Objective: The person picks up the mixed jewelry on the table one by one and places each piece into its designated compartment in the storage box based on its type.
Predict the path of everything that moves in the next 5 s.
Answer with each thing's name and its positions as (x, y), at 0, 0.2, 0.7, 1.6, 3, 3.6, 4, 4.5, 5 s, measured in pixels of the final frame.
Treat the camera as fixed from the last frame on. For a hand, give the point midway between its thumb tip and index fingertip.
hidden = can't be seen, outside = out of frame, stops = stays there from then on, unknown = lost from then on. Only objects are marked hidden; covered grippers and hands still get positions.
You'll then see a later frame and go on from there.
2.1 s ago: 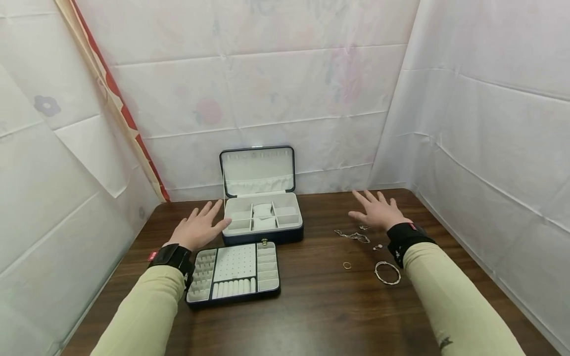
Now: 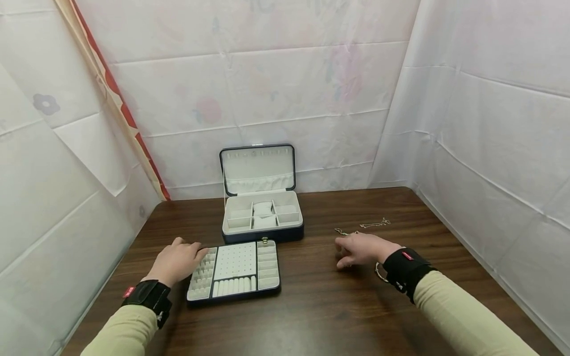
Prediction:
right hand: (332, 261) (332, 263) (335, 268) (336, 266) (336, 259) (318, 256) (309, 256) (298, 258) (289, 261)

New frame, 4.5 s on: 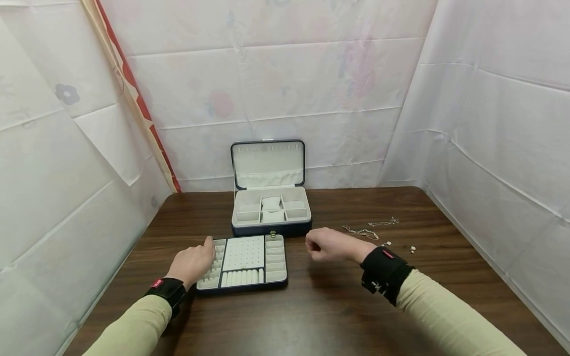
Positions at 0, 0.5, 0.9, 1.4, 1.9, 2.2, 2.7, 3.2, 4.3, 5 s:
right hand: (306, 253) (297, 255) (288, 259) (287, 262) (287, 264) (288, 264) (289, 264) (289, 265) (279, 271) (269, 277)

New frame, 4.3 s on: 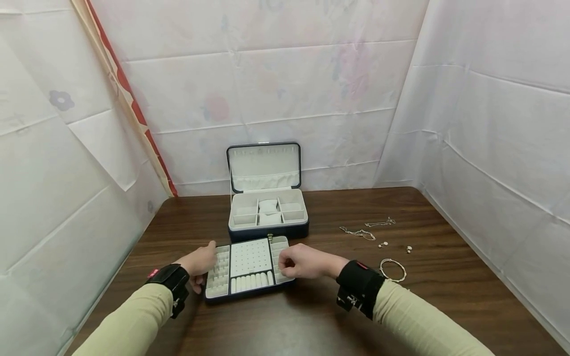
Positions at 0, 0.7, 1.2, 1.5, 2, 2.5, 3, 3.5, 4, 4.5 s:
right hand: (277, 273) (267, 279) (266, 281) (269, 281) (271, 281) (270, 282) (264, 284) (265, 282) (273, 266) (300, 246)

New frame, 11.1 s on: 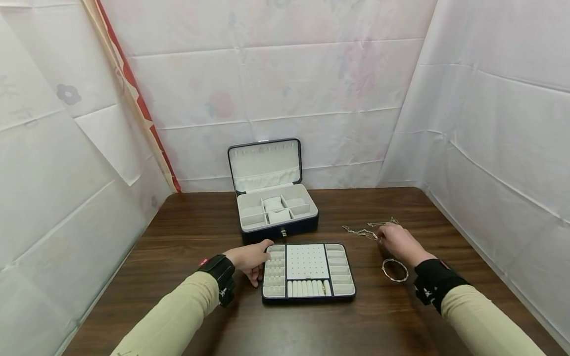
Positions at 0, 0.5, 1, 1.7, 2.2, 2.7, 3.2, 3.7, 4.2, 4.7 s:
small pearl earring: hidden hidden (368, 226) (357, 226) (353, 226) (351, 228) (349, 230) hidden hidden hidden
right hand: (372, 240) (369, 230) (362, 225) (351, 223) (348, 223) (346, 224) (344, 227) (339, 232) (333, 239) (329, 244)

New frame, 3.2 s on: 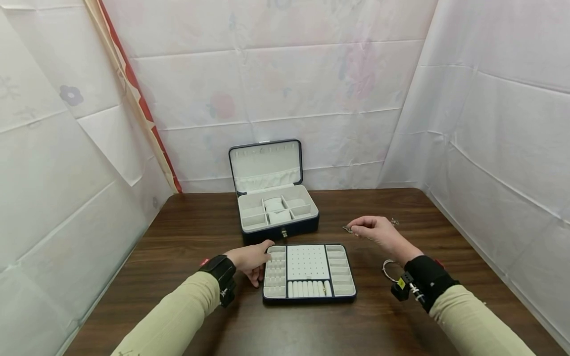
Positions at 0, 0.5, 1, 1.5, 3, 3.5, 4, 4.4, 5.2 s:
right hand: (344, 228) (339, 233) (333, 239) (330, 244) (322, 251) (320, 255) (317, 261) (318, 268) (317, 270)

